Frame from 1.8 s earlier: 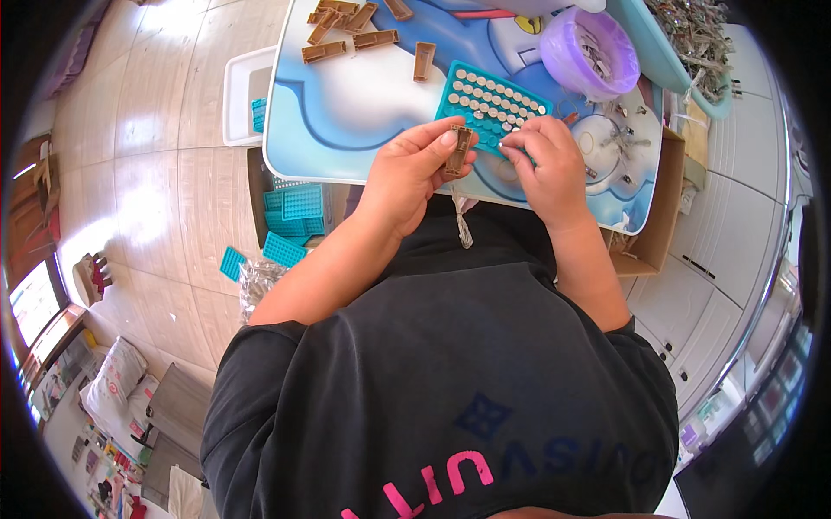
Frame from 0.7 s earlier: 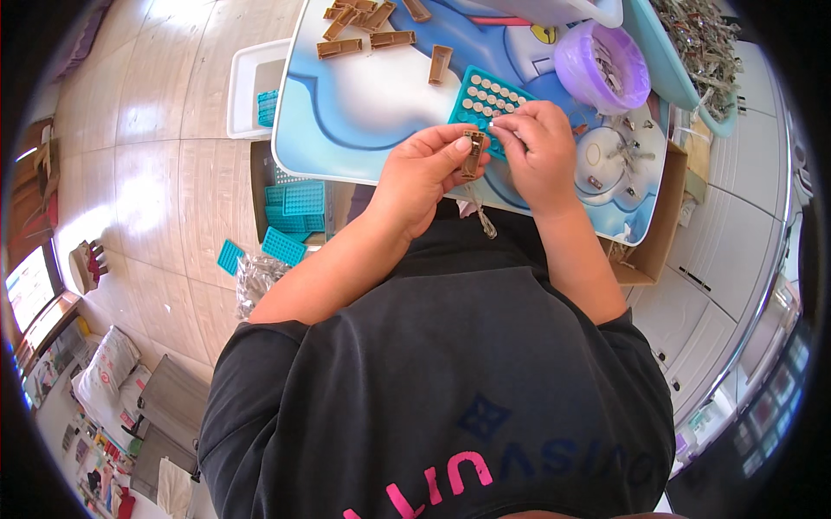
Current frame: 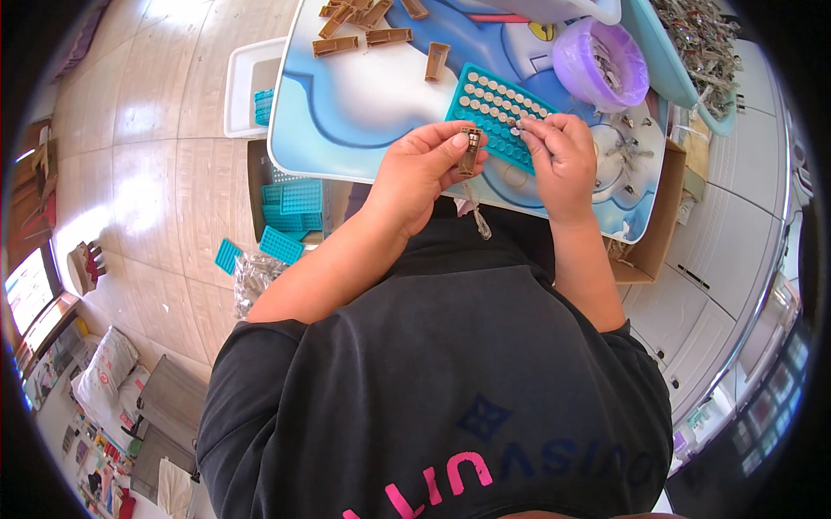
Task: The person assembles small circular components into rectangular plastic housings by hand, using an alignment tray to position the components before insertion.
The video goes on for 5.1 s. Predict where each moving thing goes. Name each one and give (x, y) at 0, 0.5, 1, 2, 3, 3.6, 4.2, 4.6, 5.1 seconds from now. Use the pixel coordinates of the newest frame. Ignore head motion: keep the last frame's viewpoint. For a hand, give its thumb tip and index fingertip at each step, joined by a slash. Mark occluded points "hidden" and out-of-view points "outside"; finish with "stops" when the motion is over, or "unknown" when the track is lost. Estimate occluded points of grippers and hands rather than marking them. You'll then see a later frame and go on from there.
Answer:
brown plastic housing half: (469, 151) (469, 149) (468, 155) (424, 141) (513, 170) (514, 172) (523, 176) (551, 180) (542, 183)
brown plastic housing half: (436, 61) (436, 61) (436, 61) (445, 63) (519, 171) (519, 173) (527, 173) (552, 176) (544, 179)
bundled LED wire string: (478, 215) (480, 213) (478, 215) (446, 222) (519, 243) (517, 246) (492, 244) (490, 237) (486, 227)
silver button cell battery: (515, 131) (511, 131) (473, 139) hidden hidden hidden hidden hidden hidden
left hand: (460, 132)/(475, 126) (461, 132)/(474, 126) (462, 135)/(474, 129) (415, 116)/(433, 115) (497, 128)/(525, 146) (495, 133)/(522, 145) (529, 190)/(514, 129) (532, 194)/(529, 168) (529, 183)/(521, 175)
right hand: (527, 134)/(529, 123) (516, 137)/(524, 131) (483, 144)/(495, 136) (435, 82)/(443, 50) (510, 203)/(540, 145) (511, 203)/(540, 148) (524, 194)/(536, 148) (570, 188)/(568, 156) (555, 191)/(558, 169)

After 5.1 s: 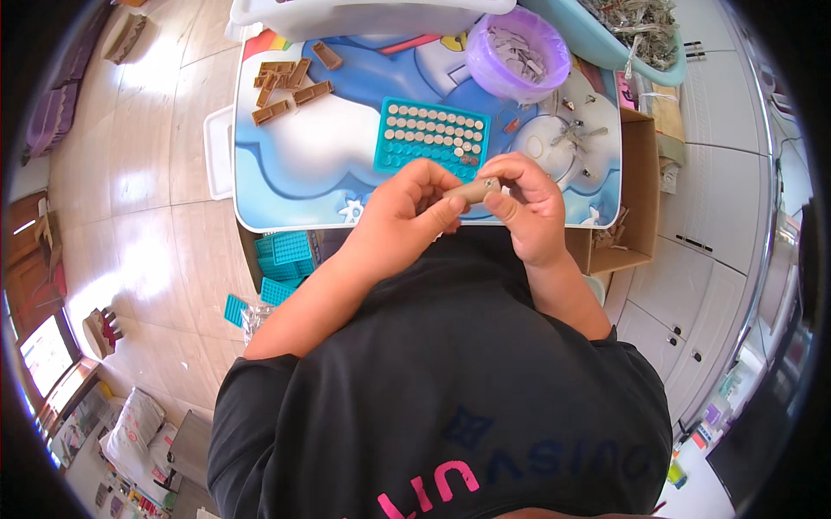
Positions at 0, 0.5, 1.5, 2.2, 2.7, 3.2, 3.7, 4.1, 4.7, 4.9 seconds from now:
brown plastic housing half: (473, 193) (460, 184) (450, 198) (451, 203) (452, 202) (452, 202) (452, 207) (573, 195) hidden hidden
brown plastic housing half: (473, 189) (463, 180) (453, 197) (454, 201) (454, 200) (454, 200) (453, 206) (574, 192) hidden hidden
bundled LED wire string: (429, 248) (421, 239) (451, 262) (455, 264) (455, 263) (457, 263) (448, 268) hidden hidden hidden
brown plastic housing half: (270, 113) (270, 113) (270, 113) (270, 113) (270, 113) (270, 113) (270, 113) (270, 113) (290, 118) (307, 115)
left hand: (460, 197)/(452, 191) (456, 183)/(471, 163) (440, 171)/(471, 175) (441, 178)/(472, 180) (439, 177)/(465, 177) (445, 175)/(466, 185) (447, 182)/(466, 187) (354, 120)/(360, 102) (289, 128)/(294, 115) (303, 125)/(306, 114)
right hand: (485, 198)/(486, 176) (526, 46)/(521, 40) (484, 189)/(485, 185) (475, 192)/(478, 186) (474, 194)/(477, 187) (469, 188)/(479, 187) (467, 200)/(477, 186) (601, 192)/(580, 171) (641, 217)/(637, 216) (624, 179)/(627, 175)

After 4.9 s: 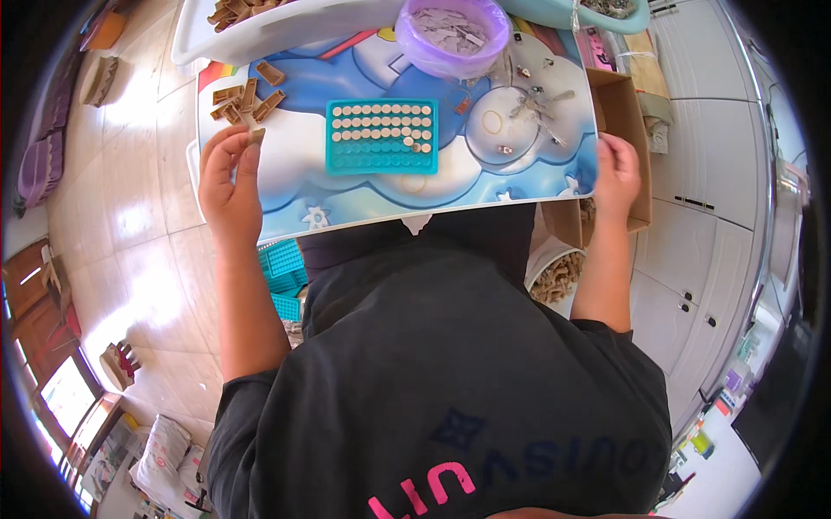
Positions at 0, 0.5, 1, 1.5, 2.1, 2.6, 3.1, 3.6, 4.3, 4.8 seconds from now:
brown plastic housing half: (256, 135) (411, 218) (433, 221) (416, 233) (393, 248) (398, 255) (393, 261) (393, 223) (393, 171) (410, 186)
bundled LED wire string: hidden hidden (560, 109) (482, 165) (438, 169) (440, 180) (444, 189) (451, 237) (405, 278) (404, 250)
left hand: (253, 145)/(255, 135) (397, 191)/(412, 201) (431, 192)/(445, 186) (452, 154)/(466, 160) (423, 170)/(430, 179) (426, 179)/(434, 188) (435, 189)/(436, 198) (450, 214)/(450, 195) (359, 136)/(400, 135) (396, 177)/(411, 150)
right hand: (601, 143)/(604, 138) (552, 140)/(554, 125) (564, 126)/(565, 121) (499, 173)/(503, 168) (457, 184)/(462, 177) (456, 189)/(459, 182) (460, 188)/(460, 179) (474, 168)/(478, 164) (419, 229)/(420, 225) (435, 173)/(438, 166)

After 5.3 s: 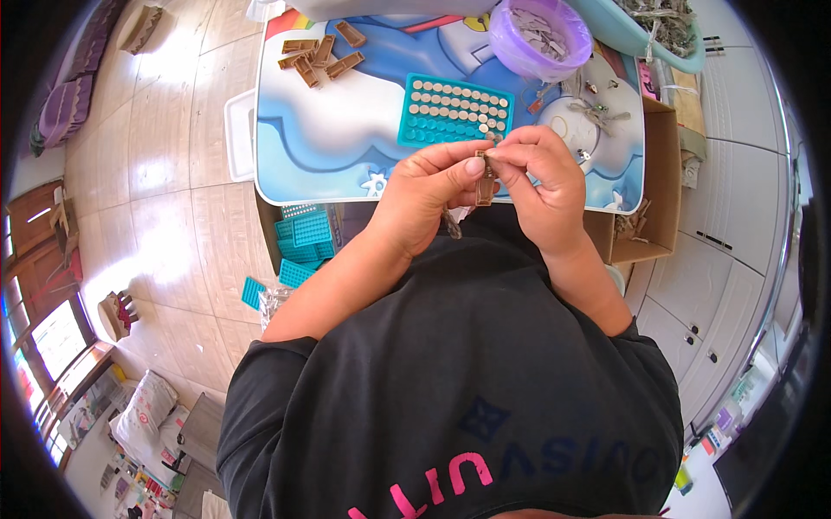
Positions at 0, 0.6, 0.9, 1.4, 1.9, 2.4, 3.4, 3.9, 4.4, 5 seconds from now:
brown plastic housing half: (484, 179) (460, 150) (441, 145) (442, 149) (440, 165) (443, 160) stops
bundled LED wire string: (452, 223) (443, 207) (462, 198) (454, 215) (439, 221) (443, 220) stops
silver button cell battery: hidden hidden hidden hidden hidden (486, 139) (450, 144) hidden hidden hidden
silver button cell battery: hidden hidden hidden hidden hidden hidden (485, 127) (447, 144) (450, 143) hidden
silver button cell battery: hidden hidden hidden hidden hidden hidden hidden hidden (501, 136) (448, 143)
left hand: (474, 159)/(487, 144) (445, 136)/(453, 125) (429, 131)/(434, 120) (432, 137)/(439, 127) (433, 146)/(442, 135) (431, 139)/(444, 132) (437, 139)/(449, 132) stops
right hand: (498, 161)/(500, 153) (453, 187)/(478, 158) (469, 182)/(486, 158) (459, 189)/(452, 170) (459, 175)/(457, 167) (490, 146)/(497, 138) (490, 133)/(496, 128) (455, 151)/(462, 142) (505, 143)/(512, 136) (454, 146)/(465, 138)

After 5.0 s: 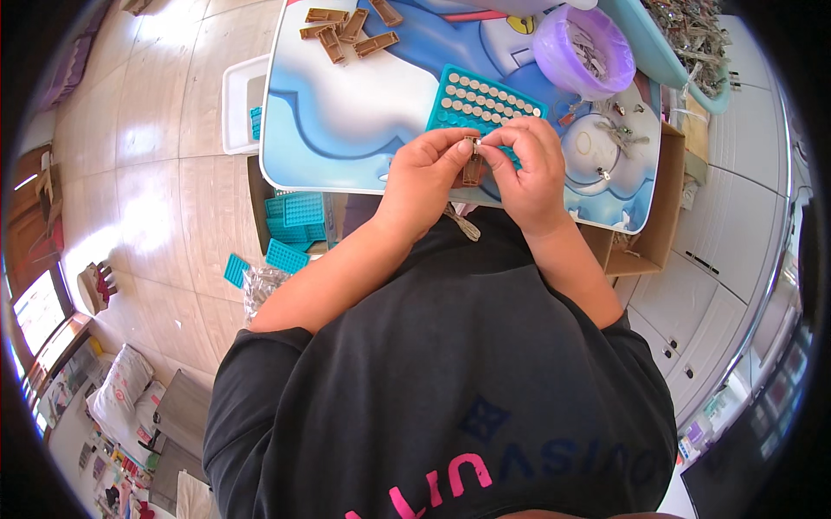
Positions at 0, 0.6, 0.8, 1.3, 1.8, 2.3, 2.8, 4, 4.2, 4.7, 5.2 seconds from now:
brown plastic housing half: (471, 162) (457, 162) (431, 158) (402, 148) (432, 146) (478, 171) (484, 171) (497, 165) (496, 170) (527, 170) (514, 163)
bundled LED wire string: (464, 224) (456, 224) (427, 218) (413, 211) (441, 215) (456, 236) (464, 240) hidden hidden hidden (478, 233)
brown plastic housing half: (386, 10) (386, 10) (386, 10) (394, 9) (461, 133) (505, 158) (502, 175) (503, 163) (500, 167) (527, 165) (516, 159)
left hand: (465, 140)/(476, 135) (457, 138)/(469, 133) (429, 134)/(443, 129) (392, 127)/(405, 118) (423, 119)/(435, 118) (485, 141)/(497, 144) (476, 135)/(506, 143) (511, 175)/(505, 131) (512, 180)/(499, 125) (513, 183)/(511, 167) (509, 159)/(522, 156)
right hand: (482, 148)/(496, 142) (475, 147)/(481, 141) (456, 89)/(457, 74) (398, 18)/(399, 5) (483, 96)/(473, 100) (492, 181)/(508, 123) (493, 202)/(524, 116) (526, 169)/(524, 125) (525, 165)/(519, 138) (554, 165)/(538, 151) (555, 143)/(551, 128)

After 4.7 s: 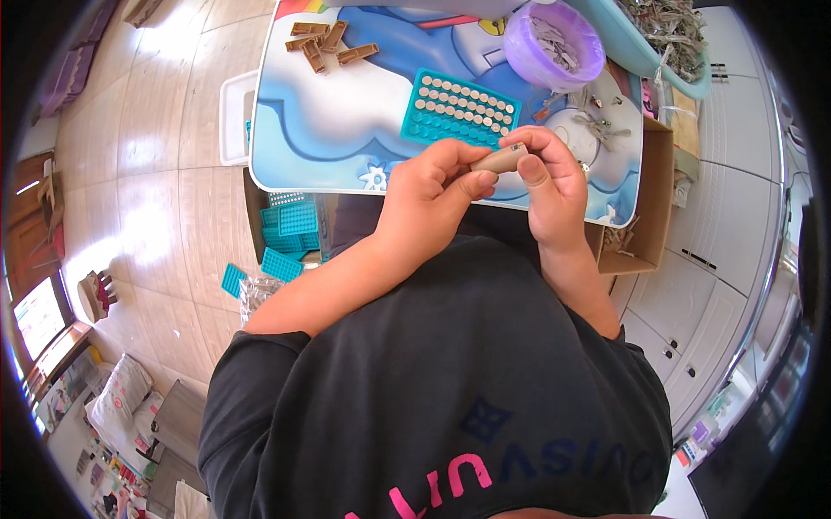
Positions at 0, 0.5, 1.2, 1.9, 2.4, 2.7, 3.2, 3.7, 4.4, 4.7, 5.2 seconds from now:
brown plastic housing half: (500, 162) (487, 157) (468, 161) (485, 170) (482, 170) (486, 173) (486, 156) (486, 155) hidden hidden hidden
bundled LED wire string: hidden (454, 227) (464, 228) (481, 235) (478, 234) (480, 234) (487, 227) hidden hidden hidden hidden
brown plastic housing half: (500, 158) (491, 150) (470, 158) (490, 170) (485, 171) (489, 173) (488, 154) (485, 151) hidden hidden hidden
brown plastic housing half: (334, 35) (334, 35) (334, 35) (334, 35) (334, 35) (334, 35) (334, 35) (334, 35) (363, 39) (370, 58) (488, 173)
clear plastic pull tab: hidden hidden (563, 31) (503, 157) (499, 159) (502, 162) hidden hidden hidden hidden hidden
left hand: (487, 176)/(485, 162) (481, 152)/(496, 150) (457, 135)/(483, 133) (478, 142)/(502, 146) (477, 146)/(503, 148) (480, 148)/(504, 148) (470, 134)/(480, 128) (491, 152)/(482, 140) (371, 42)/(356, 20) (365, 64)/(360, 49) (492, 167)/(501, 152)
right hand: (524, 154)/(510, 143) (525, 134)/(521, 120) (573, 35)/(563, 24) (515, 160)/(521, 157) (504, 162)/(510, 157) (509, 165)/(516, 160) (492, 177)/(509, 157) (502, 168)/(503, 156) (634, 225)/(633, 224) (665, 197)/(670, 192) (491, 197)/(509, 178)

